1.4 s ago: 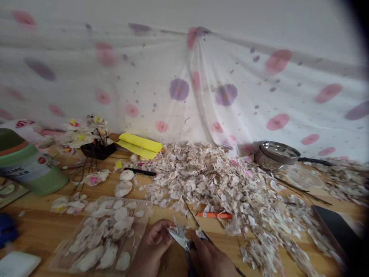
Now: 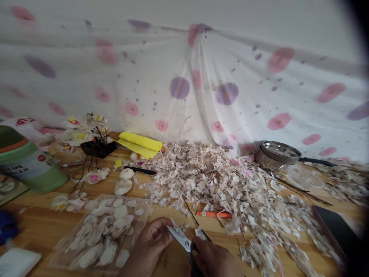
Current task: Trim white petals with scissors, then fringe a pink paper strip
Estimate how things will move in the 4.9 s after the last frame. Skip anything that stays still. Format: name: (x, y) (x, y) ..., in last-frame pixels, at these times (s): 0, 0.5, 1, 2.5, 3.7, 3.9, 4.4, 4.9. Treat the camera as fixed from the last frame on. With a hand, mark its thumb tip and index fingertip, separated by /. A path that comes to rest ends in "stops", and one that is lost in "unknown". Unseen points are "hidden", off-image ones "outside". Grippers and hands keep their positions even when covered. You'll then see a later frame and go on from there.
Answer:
dark blue-handled scissors: (188, 245) (190, 247) (191, 248) (205, 234) (200, 247) (200, 245) (207, 238) (201, 241)
small white petal: (171, 228) (170, 229) (171, 232) (178, 255) (192, 271) (192, 272) (186, 263) (187, 270)
left hand: (175, 231)/(172, 228) (176, 233)/(173, 231) (174, 237)/(172, 236) (180, 254)/(182, 247) (191, 265)/(192, 267) (192, 268)/(189, 272) (186, 256)/(183, 258) (183, 258)/(183, 265)
right hand: (198, 255)/(191, 244) (201, 260)/(192, 242) (207, 264)/(193, 246) (195, 260)/(198, 247) (198, 266)/(192, 253) (197, 264)/(193, 251) (196, 253)/(198, 239) (190, 274)/(195, 251)

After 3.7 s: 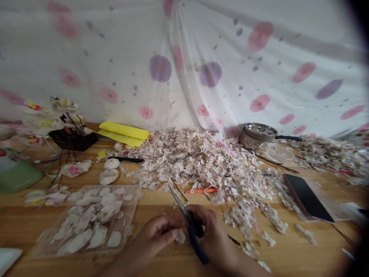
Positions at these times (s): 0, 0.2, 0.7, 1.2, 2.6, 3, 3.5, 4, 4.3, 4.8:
dark blue-handled scissors: (187, 216) (187, 215) (193, 208) (187, 211) (189, 212) (187, 213) (189, 210) (182, 218) stops
small white petal: (180, 236) (181, 237) (174, 231) (175, 236) (177, 232) (177, 232) (166, 216) (161, 210) stops
left hand: (179, 231)/(181, 234) (181, 234)/(178, 238) (174, 225)/(172, 228) (172, 228)/(172, 233) (179, 233)/(177, 229) (180, 233)/(178, 229) (170, 215)/(166, 208) (164, 206)/(160, 199) (161, 206)/(158, 197) (161, 207)/(158, 198)
right hand: (186, 231)/(179, 222) (185, 230)/(181, 220) (184, 221)/(186, 211) (177, 237)/(182, 220) (177, 231)/(180, 216) (176, 240)/(183, 219) (180, 236)/(189, 223) (179, 251)/(184, 231) (183, 251)/(181, 233) (185, 248)/(183, 230)

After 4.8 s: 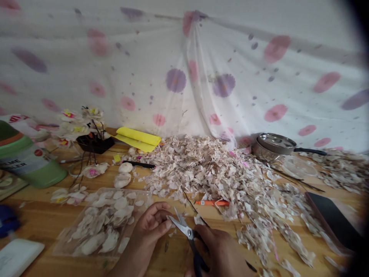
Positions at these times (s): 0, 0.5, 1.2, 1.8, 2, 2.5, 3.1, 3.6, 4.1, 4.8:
right hand: (196, 266)/(193, 246) (196, 260)/(192, 251) (194, 274)/(193, 259) (193, 274)/(192, 258) (193, 276)/(194, 259) (193, 276)/(193, 258) outside/(192, 260) (191, 275)/(192, 257) (196, 256)/(192, 254) (195, 259)/(194, 257)

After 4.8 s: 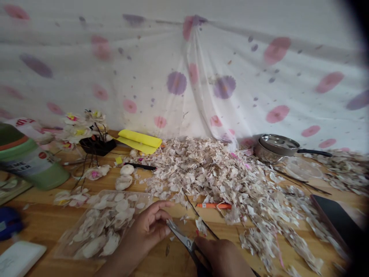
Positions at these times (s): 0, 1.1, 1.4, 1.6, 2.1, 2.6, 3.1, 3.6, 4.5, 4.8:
dark blue-handled scissors: (190, 245) (189, 245) (190, 244) (193, 239) (198, 228) stops
small white petal: (170, 224) (169, 224) (169, 224) (170, 222) (171, 216) (170, 217) (171, 214) (171, 215) (172, 210) (170, 209)
left hand: (173, 224)/(172, 206) (171, 226)/(172, 205) (172, 226)/(173, 204) (173, 221)/(172, 204) (174, 217)/(171, 207) (177, 221)/(173, 211) (178, 220)/(173, 218) (179, 220)/(174, 219) (171, 212)/(171, 213) (172, 214)/(170, 211)
right hand: (197, 264)/(195, 262) outside/(196, 264) (201, 276)/(198, 266) (202, 267)/(198, 257) (200, 252)/(200, 243) (200, 253)/(200, 245) (201, 256)/(200, 247) (200, 255)/(201, 246) stops

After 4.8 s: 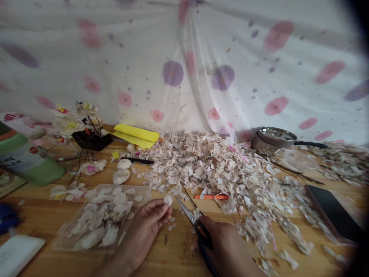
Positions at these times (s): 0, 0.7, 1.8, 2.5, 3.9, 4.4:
dark blue-handled scissors: (194, 219) (195, 222) (208, 216) (207, 218) (187, 230) (186, 230)
small white petal: (168, 200) (168, 201) (194, 239) (180, 226) (171, 216) (171, 216)
left hand: (170, 205)/(168, 203) (172, 207)/(169, 207) (190, 237)/(191, 236) (181, 226)/(176, 224) (172, 214)/(170, 200) (174, 215)/(171, 200)
right hand: (197, 240)/(198, 236) (188, 250)/(196, 239) (193, 233)/(200, 218) (195, 242)/(200, 227) (189, 255)/(192, 244) (193, 260)/(196, 246)

